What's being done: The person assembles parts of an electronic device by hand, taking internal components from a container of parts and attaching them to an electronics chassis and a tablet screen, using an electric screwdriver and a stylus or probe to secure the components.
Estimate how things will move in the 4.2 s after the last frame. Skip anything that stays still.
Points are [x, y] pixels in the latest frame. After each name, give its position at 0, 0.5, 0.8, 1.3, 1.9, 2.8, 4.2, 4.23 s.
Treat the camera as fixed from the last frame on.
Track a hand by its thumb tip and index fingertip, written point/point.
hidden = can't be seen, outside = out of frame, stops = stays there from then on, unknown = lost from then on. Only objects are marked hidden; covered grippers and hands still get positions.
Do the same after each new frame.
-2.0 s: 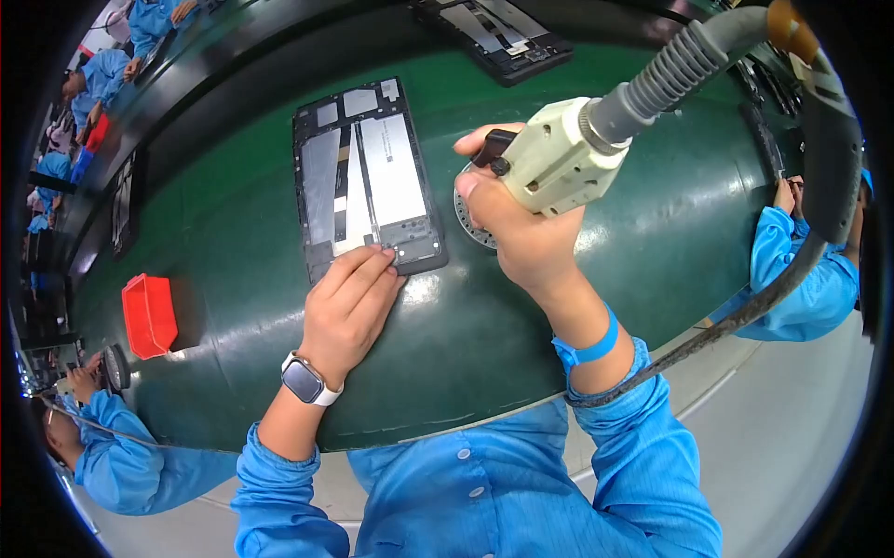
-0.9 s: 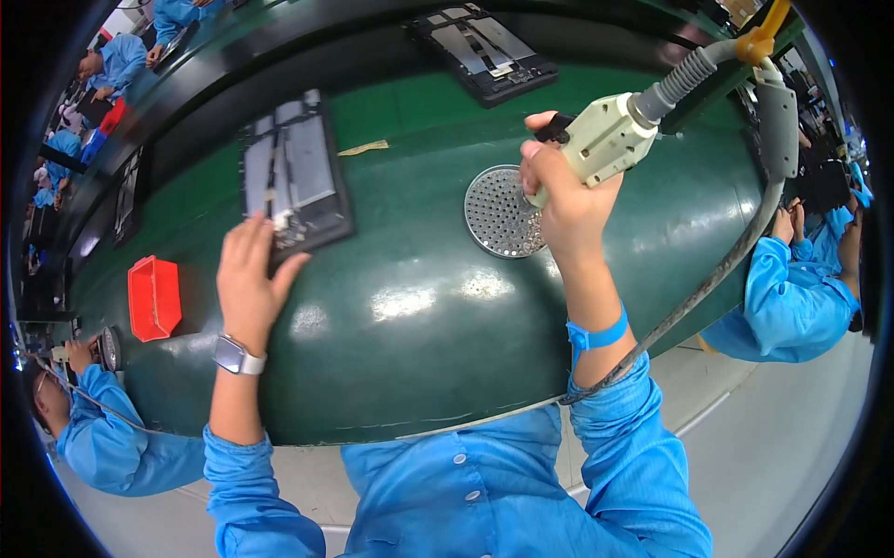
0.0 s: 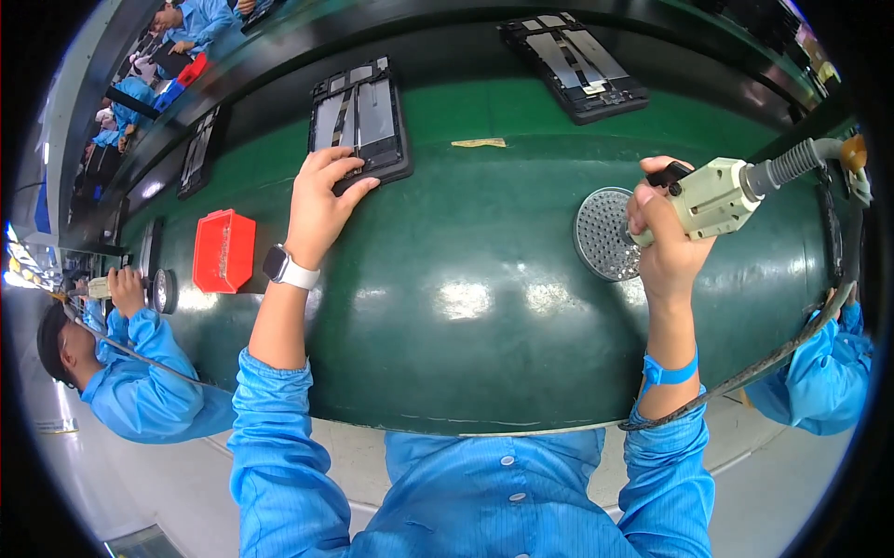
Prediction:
cream electric screwdriver: [710, 201] [706, 200] [715, 207] [701, 193] [702, 194] [683, 185] [708, 205] [708, 205]
black tablet chassis with silver panels: [358, 126] [361, 123] [361, 123] [363, 126] [340, 91] [334, 105] stops
black tablet chassis with silver panels: [574, 66] [574, 66] [574, 66] [574, 66] [574, 66] [533, 59] [550, 182] [549, 183]
left hand: [369, 182]/[357, 161] [360, 181]/[355, 168] [353, 162]/[355, 160] [353, 161]/[352, 159] [344, 149]/[336, 134] [505, 85]/[475, 71] [563, 258]/[568, 241] [561, 258]/[567, 242]
right hand: [639, 191]/[651, 165] [638, 190]/[662, 161] [643, 194]/[670, 167] [631, 184]/[656, 156] [636, 186]/[665, 160] [629, 180]/[652, 157] [648, 200]/[663, 181] [647, 200]/[663, 180]

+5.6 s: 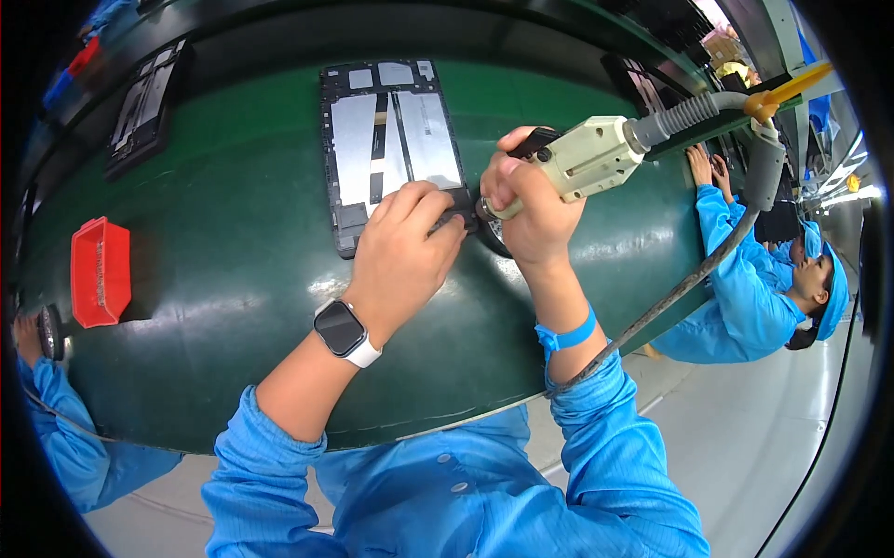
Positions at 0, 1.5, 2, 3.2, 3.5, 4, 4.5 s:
cream electric screwdriver: [584, 160] [627, 189] [638, 192] [555, 154] [622, 190] [607, 187] [599, 184]
black tablet chassis with silver panels: [391, 151] [418, 143] [418, 145] [426, 153] [471, 155] [514, 156] [511, 161]
left hand: [458, 237]/[456, 223] [451, 238]/[454, 222] [428, 243]/[440, 229] [422, 256]/[434, 236] [408, 252]/[422, 234] [412, 249]/[421, 240] [419, 263]/[425, 248]
right hand: [505, 164]/[508, 141] [573, 181]/[572, 163] [577, 178]/[580, 158] [478, 167]/[481, 134] [557, 178]/[563, 150] [547, 185]/[561, 156] [539, 187]/[571, 154]

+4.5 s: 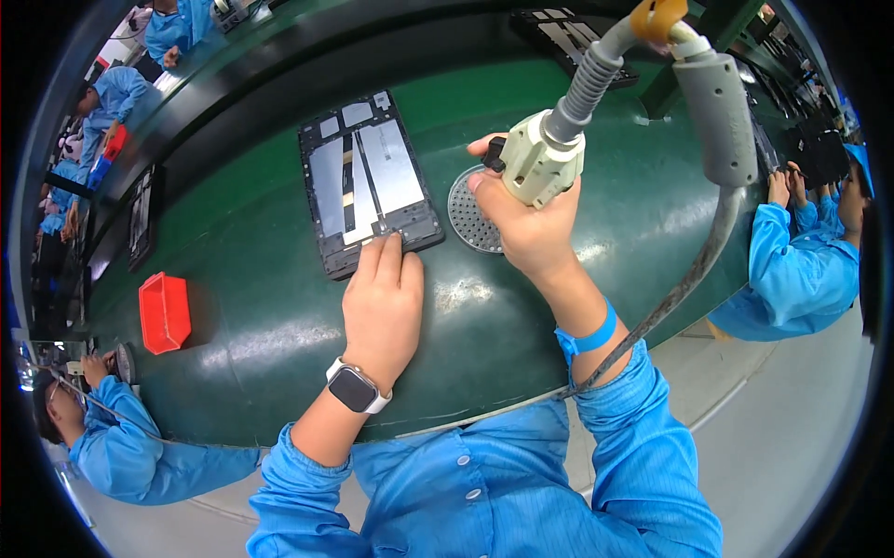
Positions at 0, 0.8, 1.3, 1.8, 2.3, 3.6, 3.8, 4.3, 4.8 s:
left hand: [403, 276]/[405, 262] [409, 271]/[408, 258] [409, 300]/[406, 291] [386, 247]/[385, 237] [388, 225]/[384, 222] [387, 228]/[384, 224] [390, 228]/[383, 225] [390, 225]/[392, 216] [391, 225]/[392, 218]

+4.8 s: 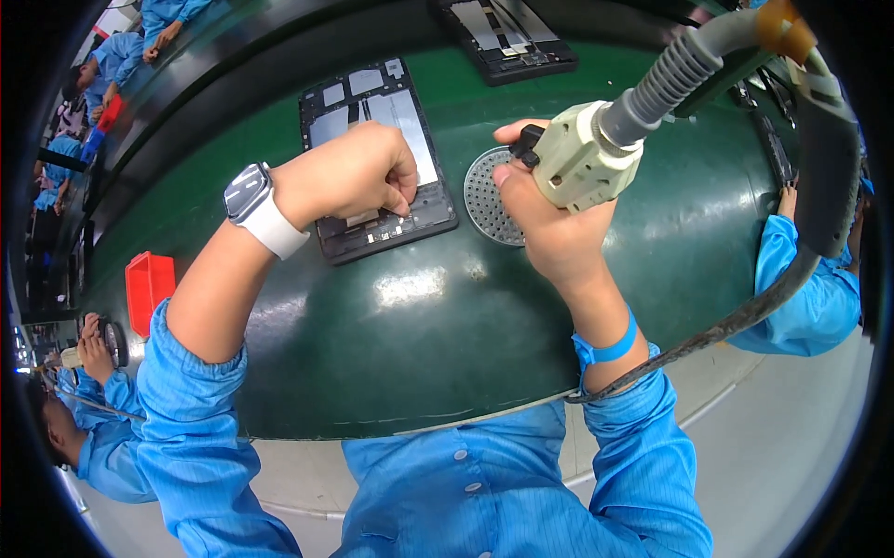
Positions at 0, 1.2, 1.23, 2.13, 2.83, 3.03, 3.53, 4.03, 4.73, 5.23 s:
cream electric screwdriver: [584, 156] [591, 160] [590, 160] [598, 151] [584, 160] [626, 164] [641, 150] [640, 162] [565, 173] [535, 164]
black tablet chassis with silver panels: [373, 156] [380, 154] [378, 154] [256, 86] [226, 100] stops
black tablet chassis with silver panels: [503, 32] [503, 32] [503, 32] [503, 32] [448, 28] [442, 46] [449, 151] [424, 162] [403, 135] [431, 226]
left hand: [399, 207]/[400, 199] [390, 209]/[384, 199] [389, 209]/[382, 194] [298, 123]/[290, 101] [423, 49]/[406, 43] [385, 81]/[376, 75] [380, 276]/[365, 248] [465, 264]/[469, 243] [466, 259]/[464, 246] [463, 256]/[465, 238]
right hand: [498, 176]/[515, 132] [503, 173]/[516, 133] [504, 174]/[516, 135] [512, 172]/[507, 136] [504, 182]/[503, 154] [537, 174]/[551, 136] [559, 153]/[579, 116] [550, 171]/[574, 129] [508, 189]/[512, 161] [487, 185]/[489, 156]

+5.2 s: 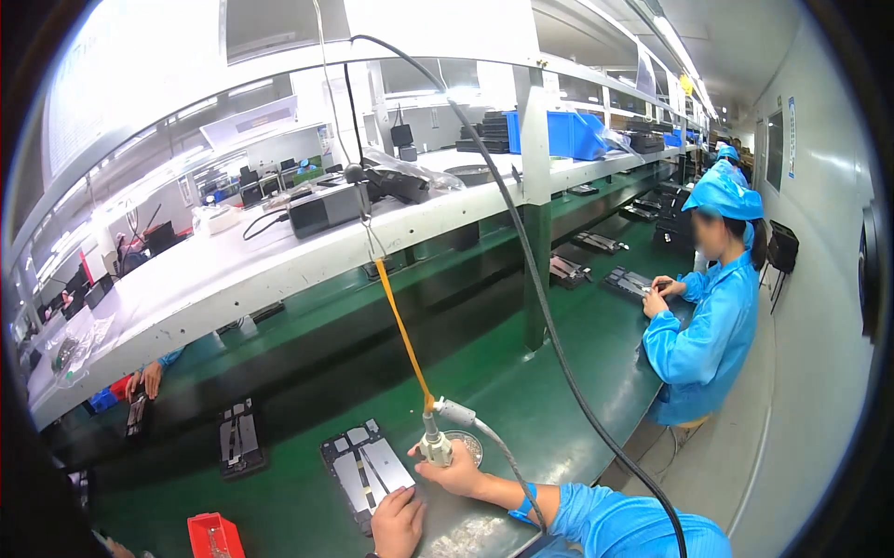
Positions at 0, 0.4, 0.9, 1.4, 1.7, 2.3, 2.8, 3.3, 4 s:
cream electric screwdriver: [437, 448] [451, 415] [448, 435] [445, 435] [445, 438] [478, 394] stops
black tablet chassis with silver panels: [369, 474] [354, 463] [353, 474] [354, 471] [354, 472] [358, 471] [359, 470] [358, 472] [348, 476]
left hand: [422, 506]/[419, 497] [426, 495]/[420, 488] [428, 503]/[424, 496] [426, 501]/[423, 494] [426, 502]/[422, 495] [426, 505]/[422, 495] [426, 507]/[422, 496] [424, 508]/[421, 496] [401, 511]/[386, 491]
right hand: [417, 467]/[412, 453] [418, 444]/[410, 428] [421, 460]/[411, 445] [418, 462]/[409, 450] [415, 466]/[409, 454] [452, 412]/[449, 401] [454, 404]/[453, 394] stops

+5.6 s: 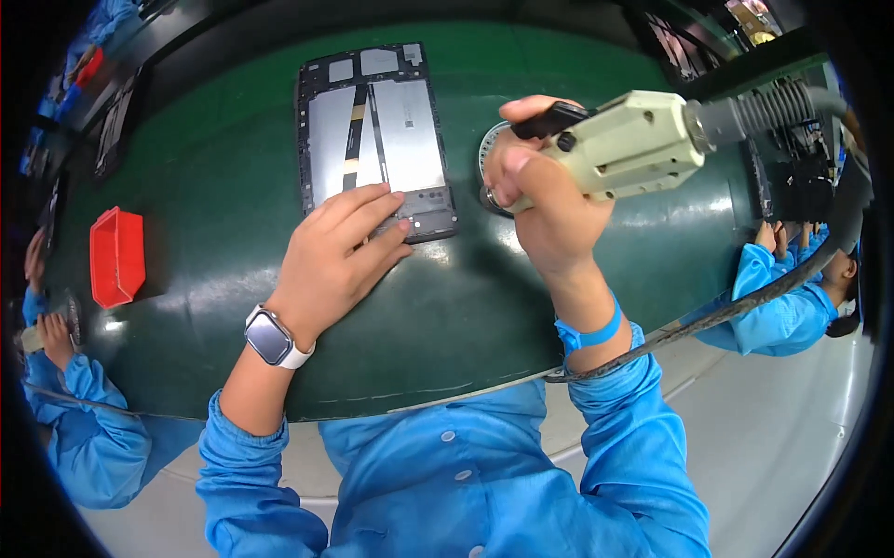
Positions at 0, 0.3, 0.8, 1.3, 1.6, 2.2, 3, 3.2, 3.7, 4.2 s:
cream electric screwdriver: [622, 146] [605, 147] [598, 147] [531, 145] [562, 143] [557, 163] [542, 179] [552, 178] [575, 174] [556, 160]
black tablet chassis with silver panels: [373, 142] [377, 138] [381, 139] [384, 127] [353, 41] hidden hidden outside outside hidden
left hand: [399, 251]/[402, 227] [398, 253]/[399, 229] [401, 254]/[398, 230] [397, 246]/[395, 214] [332, 126]/[326, 99] unknown
right hand: [515, 156]/[517, 110] [500, 151]/[502, 107] [493, 154]/[501, 108] [474, 166]/[483, 130] [524, 159]/[532, 138] [532, 156]/[548, 129] [511, 183]/[527, 147] [523, 177]/[536, 145] [534, 168]/[552, 136] [549, 170]/[574, 128]

